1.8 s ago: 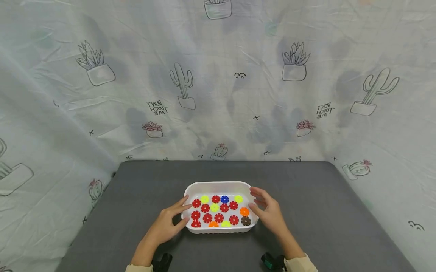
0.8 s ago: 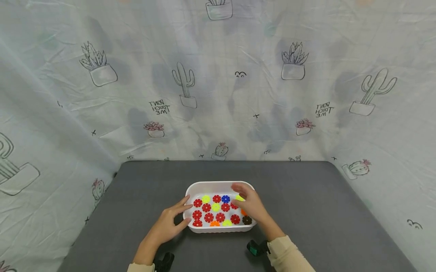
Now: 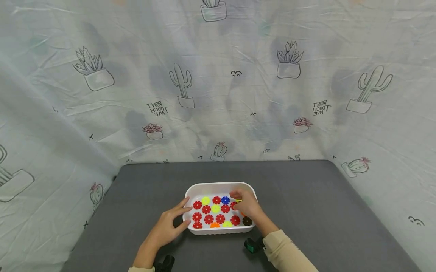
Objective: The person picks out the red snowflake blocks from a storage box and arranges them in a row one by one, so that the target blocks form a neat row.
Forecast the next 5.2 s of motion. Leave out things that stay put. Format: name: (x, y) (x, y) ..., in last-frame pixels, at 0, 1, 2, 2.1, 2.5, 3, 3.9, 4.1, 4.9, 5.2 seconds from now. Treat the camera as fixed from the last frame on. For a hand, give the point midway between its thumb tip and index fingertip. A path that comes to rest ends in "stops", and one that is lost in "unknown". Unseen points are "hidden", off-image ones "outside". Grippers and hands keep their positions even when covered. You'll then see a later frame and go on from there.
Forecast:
red snowflake block: (233, 206) (233, 206) (234, 205) (234, 205) (234, 203) (235, 202) (248, 192) (254, 188) (270, 187) (268, 188)
right hand: (229, 202) (231, 207) (231, 209) (230, 209) (231, 208) (230, 206) (246, 193) (252, 190) (269, 188) (268, 188)

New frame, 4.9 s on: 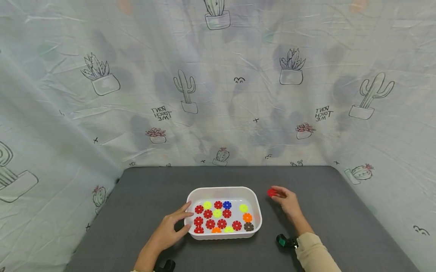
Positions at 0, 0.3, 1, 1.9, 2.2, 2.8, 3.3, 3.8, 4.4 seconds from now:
right hand: (271, 193) (270, 194) (270, 194) (257, 190) (246, 195) (230, 210) (231, 220) (233, 227) (233, 230)

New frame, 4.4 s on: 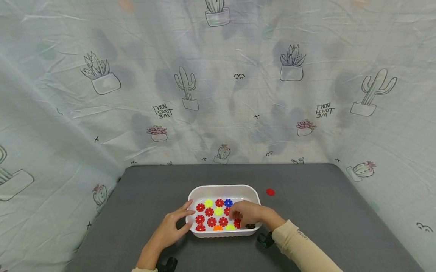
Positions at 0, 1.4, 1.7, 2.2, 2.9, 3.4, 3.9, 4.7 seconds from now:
red snowflake block: (237, 223) (237, 217) (239, 212) (251, 200) (274, 196) (282, 195) (281, 193) (278, 192)
right hand: (233, 227) (234, 223) (237, 215) (247, 200) (273, 197) (281, 196) (280, 193) (278, 191)

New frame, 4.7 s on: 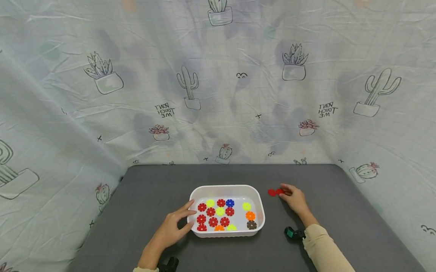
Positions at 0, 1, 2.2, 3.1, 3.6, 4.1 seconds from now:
right hand: (280, 191) (256, 185) (225, 202) (227, 213) (227, 216) (227, 216)

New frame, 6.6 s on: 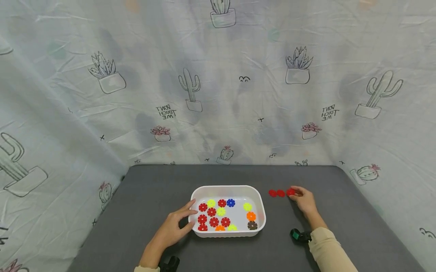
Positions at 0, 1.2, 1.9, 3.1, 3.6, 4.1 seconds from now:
right hand: (290, 193) (283, 189) (251, 188) (222, 220) (222, 224) (223, 223)

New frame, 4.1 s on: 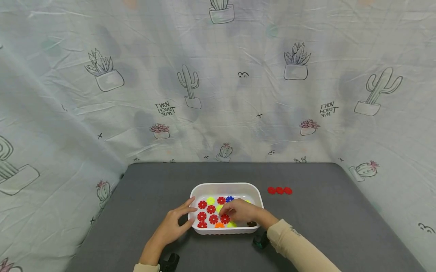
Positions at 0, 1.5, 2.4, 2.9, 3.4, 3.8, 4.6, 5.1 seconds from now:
red snowflake block: (225, 219) (227, 217) (234, 209) (257, 199) (285, 193) (296, 191) stops
right hand: (222, 220) (222, 222) (231, 210) (255, 201) (285, 194) (296, 191) (298, 191) (299, 187)

